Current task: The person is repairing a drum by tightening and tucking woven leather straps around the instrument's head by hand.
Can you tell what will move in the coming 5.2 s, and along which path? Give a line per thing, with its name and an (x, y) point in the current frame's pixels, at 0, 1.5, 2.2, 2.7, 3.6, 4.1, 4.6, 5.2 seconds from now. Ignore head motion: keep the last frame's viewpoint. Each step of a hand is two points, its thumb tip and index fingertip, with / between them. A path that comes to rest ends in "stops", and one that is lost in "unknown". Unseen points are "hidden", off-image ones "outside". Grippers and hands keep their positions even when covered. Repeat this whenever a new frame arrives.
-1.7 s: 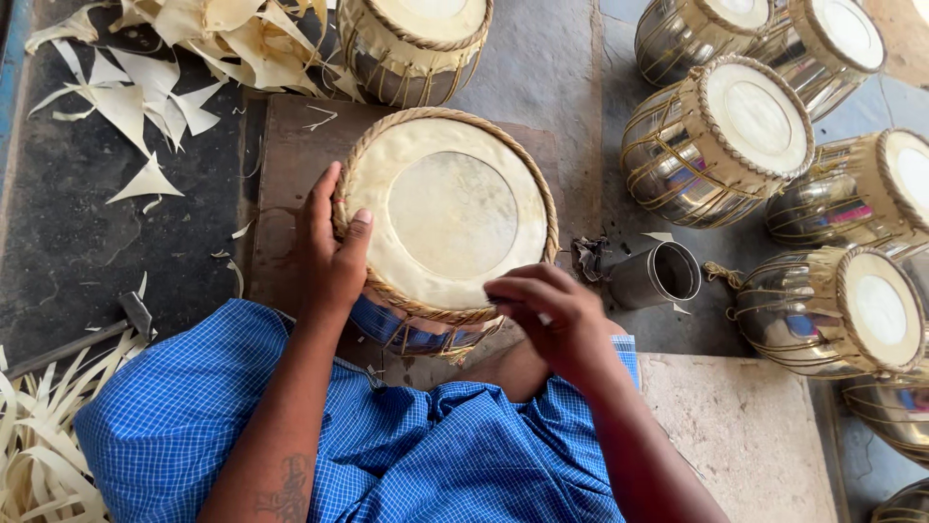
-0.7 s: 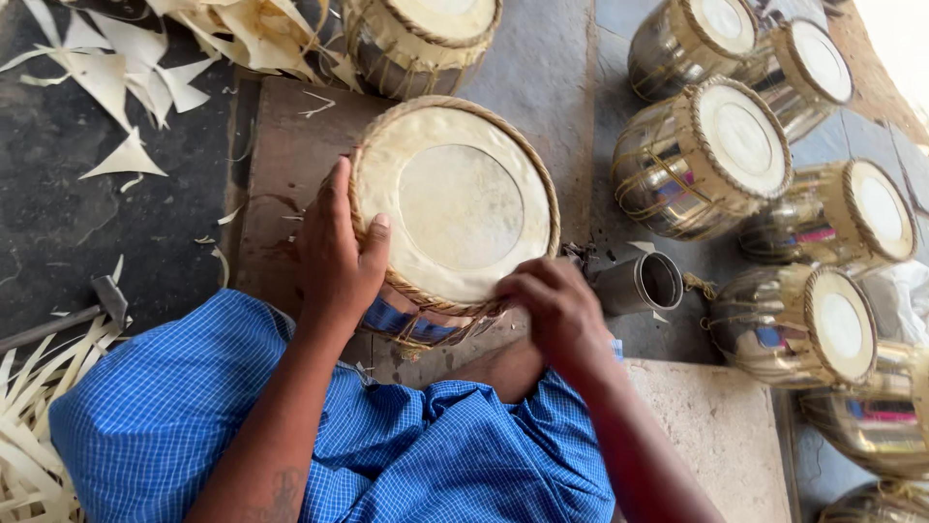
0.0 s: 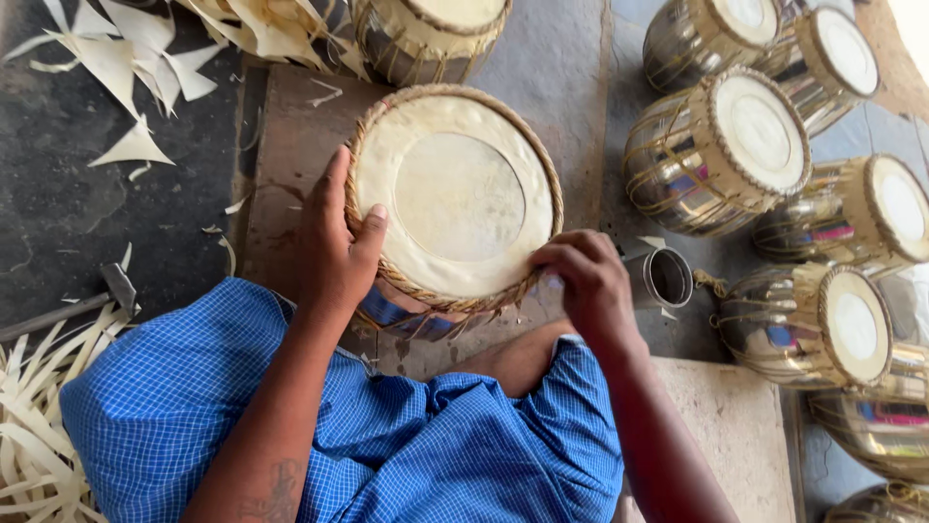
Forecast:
small dark purple cloth wad: (546, 270) (557, 269) (598, 250) (578, 262) (535, 289) (497, 291) (496, 297) (663, 236)
left hand: (378, 207)/(338, 148) (386, 181)/(355, 123) (383, 197)/(352, 144) (366, 178)/(345, 132) (379, 195)/(352, 145) (384, 193)/(350, 143) (380, 188)/(353, 142) (376, 189)/(350, 142)
right hand: (549, 262)/(533, 254) (553, 262)/(554, 250) (592, 250)/(594, 243) (461, 350)/(459, 340) (527, 289)/(520, 278) (493, 295)/(489, 270) (498, 297)/(492, 282) (648, 237)/(656, 223)

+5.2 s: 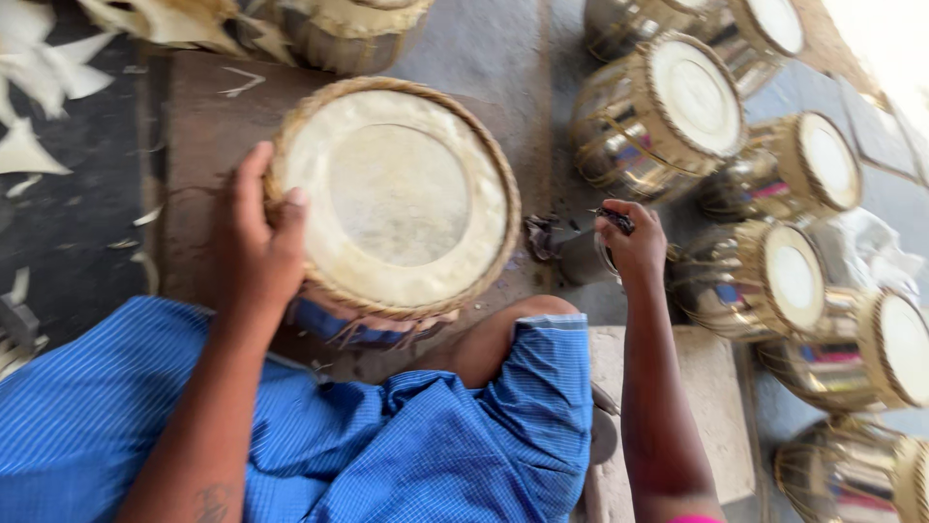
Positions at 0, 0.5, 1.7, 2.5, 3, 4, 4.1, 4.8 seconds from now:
small dark purple cloth wad: (617, 219) hidden (364, 303) (441, 292) (438, 295) (432, 303) (464, 294) (406, 326)
left hand: (300, 197)/(264, 146) (294, 188)/(262, 140) (304, 206)/(257, 152) (277, 180)/(227, 135) (301, 213)/(246, 156) (280, 190)/(230, 135) (282, 184)/(238, 126) (299, 193)/(237, 132)
right hand: (603, 222)/(610, 206) (608, 253)/(606, 244) (372, 307)/(353, 288) (432, 302)/(424, 278) (416, 355)/(389, 339) (433, 301)/(415, 297) (455, 295)/(444, 286) (394, 343)/(379, 335)

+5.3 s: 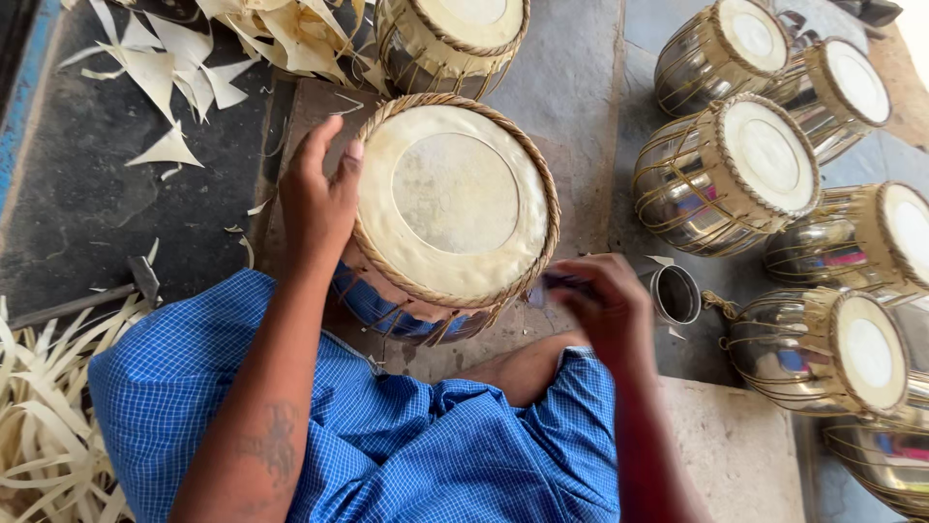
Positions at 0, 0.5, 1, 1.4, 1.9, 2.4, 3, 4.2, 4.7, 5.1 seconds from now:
drum with cream skin and braided rim: (449, 214) (451, 200) (440, 210) (431, 208) (431, 212) (448, 208) (446, 209) (454, 219) stops
small dark purple cloth wad: (556, 285) (448, 291) (659, 241) (678, 289) (697, 272) (470, 270) (480, 295) (497, 295) (435, 313) (538, 297)
left hand: (366, 145)/(336, 114) (364, 182)/(336, 136) (362, 174)/(338, 129) (357, 161)/(346, 122) (341, 163)/(334, 124) (377, 186)/(343, 137) (374, 186)/(345, 141) (376, 171)/(365, 128) (379, 167)/(367, 129) (375, 150)/(364, 113)
right hand: (554, 292)/(563, 263) (442, 291)/(432, 283) (649, 246)/(644, 224) (671, 294)/(681, 282) (686, 274)/(693, 261) (473, 278)/(460, 256) (478, 293)/(466, 288) (488, 303)/(480, 285) (441, 341)/(418, 316) (524, 310)/(531, 279)

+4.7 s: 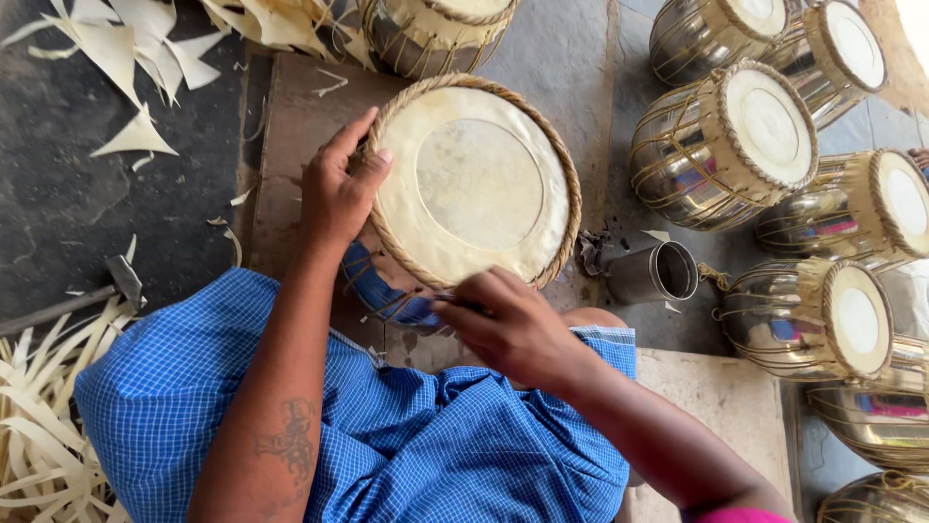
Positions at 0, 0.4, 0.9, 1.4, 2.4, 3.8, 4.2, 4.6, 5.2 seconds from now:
small dark purple cloth wad: (453, 304) (557, 284) (449, 283) (528, 270) (467, 291) (697, 277) (696, 264) (695, 253) (469, 275)
left hand: (387, 153)/(372, 112) (382, 134)/(368, 95) (379, 183)/(351, 130) (395, 153)/(377, 106) (400, 197)/(372, 138) (397, 167)/(385, 112) (396, 201)/(354, 138) (400, 202)/(364, 140) (399, 202)/(362, 142)
right hand: (459, 332)/(436, 308) (542, 298)/(549, 266) (445, 290)/(437, 274) (532, 271)/(524, 254) (462, 298)/(455, 278) (688, 271)/(695, 266) (653, 259)/(653, 251) (705, 253)/(706, 241) (463, 295)/(456, 260)

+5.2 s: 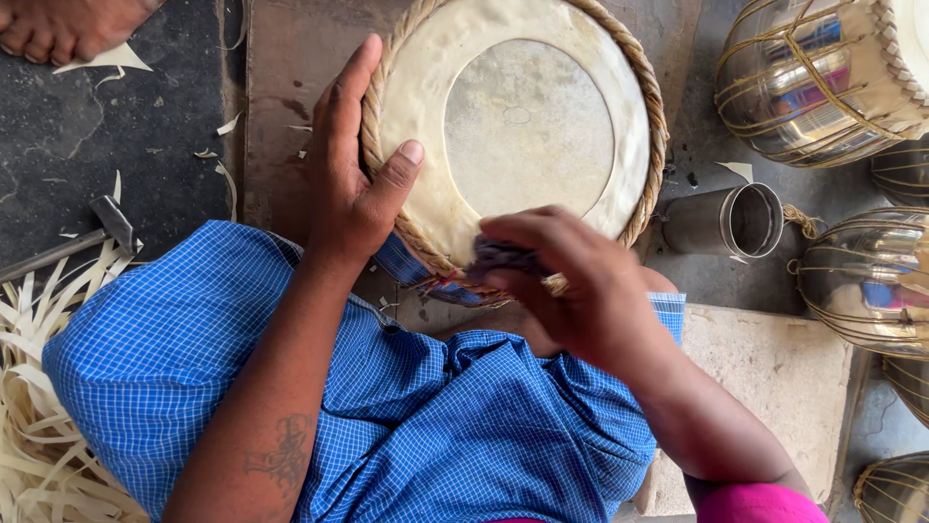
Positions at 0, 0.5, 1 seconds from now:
small dark purple cloth wad: (504, 260) (563, 285) (464, 286)
right hand: (493, 285)/(489, 240) (563, 291)/(552, 270) (456, 325)/(429, 292)

